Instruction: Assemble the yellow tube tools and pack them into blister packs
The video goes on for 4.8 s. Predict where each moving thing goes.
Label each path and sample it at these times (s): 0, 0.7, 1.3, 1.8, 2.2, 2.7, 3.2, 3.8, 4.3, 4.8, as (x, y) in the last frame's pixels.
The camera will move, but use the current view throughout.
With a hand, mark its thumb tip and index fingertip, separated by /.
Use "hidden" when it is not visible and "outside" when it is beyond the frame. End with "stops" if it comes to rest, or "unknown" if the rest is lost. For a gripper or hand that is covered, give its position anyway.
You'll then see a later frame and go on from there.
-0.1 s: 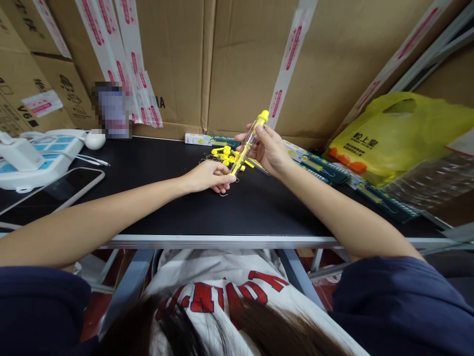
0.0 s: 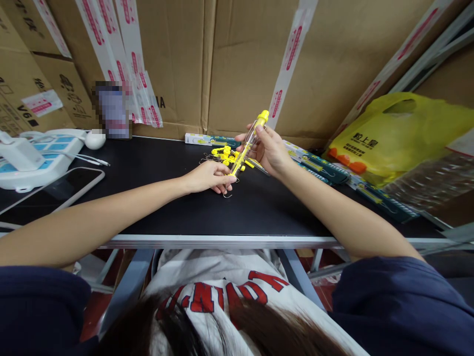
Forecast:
clear tube spring scale with yellow caps: (248, 144) (251, 141) (255, 140) (255, 141) (260, 144) (260, 143) (261, 145) (255, 142) (264, 138) (261, 140)
left hand: (242, 182)/(234, 183) (235, 178)/(230, 185) (229, 174)/(225, 176) (225, 169)/(222, 162) (230, 178)/(231, 175) (234, 178)/(233, 170) (237, 191)/(240, 184) (240, 179)/(235, 187) (235, 178)/(237, 165) (236, 188)/(234, 184)
right hand: (257, 121)/(247, 126) (258, 121)/(250, 119) (261, 121)/(266, 121) (265, 121)/(264, 121) (275, 115)/(262, 126) (274, 113)/(262, 125) (272, 115)/(263, 126) (263, 119)/(258, 124) (279, 109)/(271, 121) (274, 114)/(267, 122)

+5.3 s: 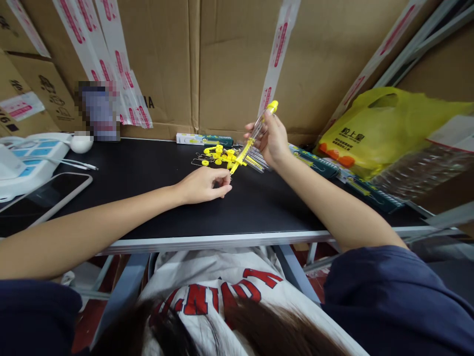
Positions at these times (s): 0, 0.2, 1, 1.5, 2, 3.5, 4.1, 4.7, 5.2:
clear tube spring scale with yellow caps: (254, 137) (251, 137) (235, 144) (217, 152) (215, 148) (211, 139) (219, 150) (224, 158) (220, 154)
long white and teal product box: hidden hidden hidden (299, 154) (300, 153) (260, 175) (260, 176) (264, 172) (278, 161)
left hand: (229, 188)/(223, 190) (227, 182)/(219, 186) (214, 156)/(209, 147) (214, 163)/(220, 147) (214, 161)/(214, 150) (226, 156)/(214, 154) (225, 166)/(218, 163) (230, 172)/(223, 167) (226, 165)/(213, 172)
right hand: (265, 107)/(256, 118) (268, 105)/(254, 120) (255, 114)/(247, 131) (246, 123)/(237, 130) (272, 141)/(283, 130) (235, 160)/(221, 144) (228, 170)/(222, 152) (224, 174)/(230, 164) (233, 160)/(238, 147)

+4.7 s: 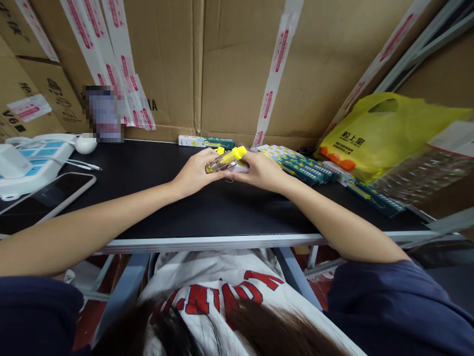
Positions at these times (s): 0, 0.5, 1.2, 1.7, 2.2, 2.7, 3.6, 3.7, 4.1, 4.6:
clear tube spring scale with yellow caps: (225, 160) (222, 156) (217, 168) (219, 174) (218, 174) (227, 164) (231, 163) (233, 160) (234, 156) (232, 160)
long white and teal product box: (265, 174) (279, 163) (281, 158) (269, 171) (270, 171) (277, 166) (277, 170) (279, 169) (280, 167) (278, 170)
left hand: (232, 174)/(224, 169) (227, 167)/(215, 173) (218, 180)/(209, 177) (221, 187)/(225, 167) (222, 185)/(233, 162) (217, 165)/(212, 162) (216, 163)/(215, 163) (218, 158)/(215, 163) (222, 145)/(219, 159) (218, 159)/(214, 163)
right hand: (225, 176)/(231, 166) (234, 162)/(239, 150) (233, 173)/(232, 166) (225, 184)/(221, 174) (226, 184)/(219, 177) (236, 171)/(230, 160) (234, 175)/(230, 163) (235, 172)/(232, 161) (235, 169)/(234, 157) (234, 175)/(231, 161)

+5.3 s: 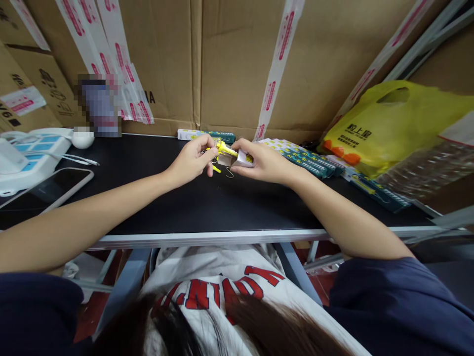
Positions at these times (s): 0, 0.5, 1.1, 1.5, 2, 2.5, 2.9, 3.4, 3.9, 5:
clear tube spring scale with yellow caps: (233, 153) (230, 157) (228, 167) (229, 168) hidden hidden hidden hidden hidden hidden
long white and teal product box: (280, 166) (273, 171) (272, 174) (270, 176) (269, 175) (272, 173) (268, 177) (262, 173) (259, 173) (259, 168)
left hand: (220, 150)/(213, 152) (220, 155)/(218, 160) (228, 166)/(220, 173) (230, 167)/(220, 179) (233, 166)/(225, 174) (229, 161)/(221, 166) (226, 175)/(226, 178) (219, 172)/(223, 153) (214, 169)/(213, 164) (224, 156)/(212, 156)
right hand: (234, 170)/(230, 154) (231, 175)/(227, 154) (233, 180)/(225, 161) (227, 180)/(224, 159) (225, 179)/(225, 161) (227, 175)/(228, 156) (221, 185)/(221, 163) (230, 177)/(228, 161) (227, 175)/(228, 162) (228, 166)/(220, 151)

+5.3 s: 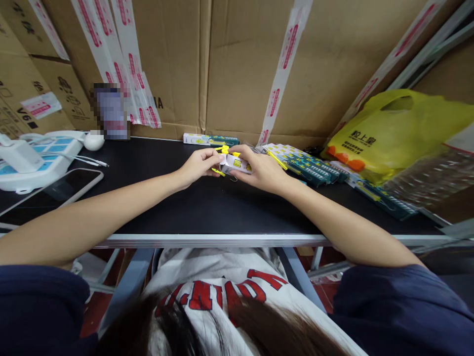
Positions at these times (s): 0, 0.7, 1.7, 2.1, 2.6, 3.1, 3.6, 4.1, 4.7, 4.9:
long white and teal product box: (263, 174) (263, 176) (247, 166) (241, 147) (231, 142) (217, 126) (211, 127) (208, 134) (211, 139) (212, 139)
left hand: (229, 158)/(218, 164) (228, 163)/(221, 170) (210, 153)/(204, 156) (209, 144)/(198, 148) (207, 151)/(192, 146) (195, 149)/(185, 130) (204, 164)/(206, 149) (233, 143)/(230, 146) (231, 150)/(230, 150) (222, 144)/(221, 145)
right hand: (232, 172)/(228, 152) (230, 178)/(229, 161) (255, 161)/(264, 170) (268, 137)/(272, 146) (251, 150)/(257, 145) (239, 140)/(240, 131) (229, 137)/(229, 129) (230, 141)/(227, 134) (232, 148)/(227, 140) (231, 146)/(228, 140)

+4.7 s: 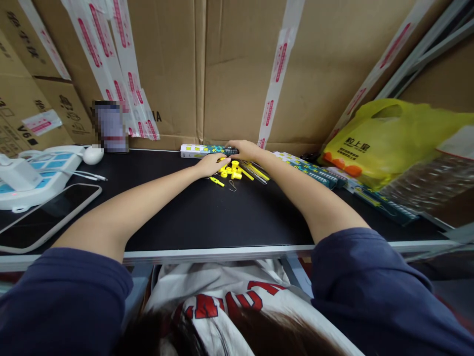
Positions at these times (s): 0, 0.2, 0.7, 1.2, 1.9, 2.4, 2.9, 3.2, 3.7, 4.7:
yellow plastic rod with hook: hidden hidden hidden hidden hidden (211, 166) (209, 151) (207, 151) (217, 175) (218, 175)
left hand: (229, 160)/(228, 160) (220, 154)/(219, 154) (210, 162)/(211, 162) (214, 181)/(216, 181) (223, 178)/(228, 160) (214, 171)/(212, 165) (206, 158)/(205, 158) (201, 158)/(203, 158) (213, 176)/(214, 175) (212, 177)/(213, 177)
right hand: (230, 158)/(225, 149) (229, 156)/(226, 150) (247, 152)/(245, 153) (251, 169)/(252, 163) (229, 169)/(235, 171) (231, 160)/(240, 162) (238, 154)/(239, 158) (236, 166)/(235, 169) (234, 165)/(233, 166) (232, 169)/(231, 166)

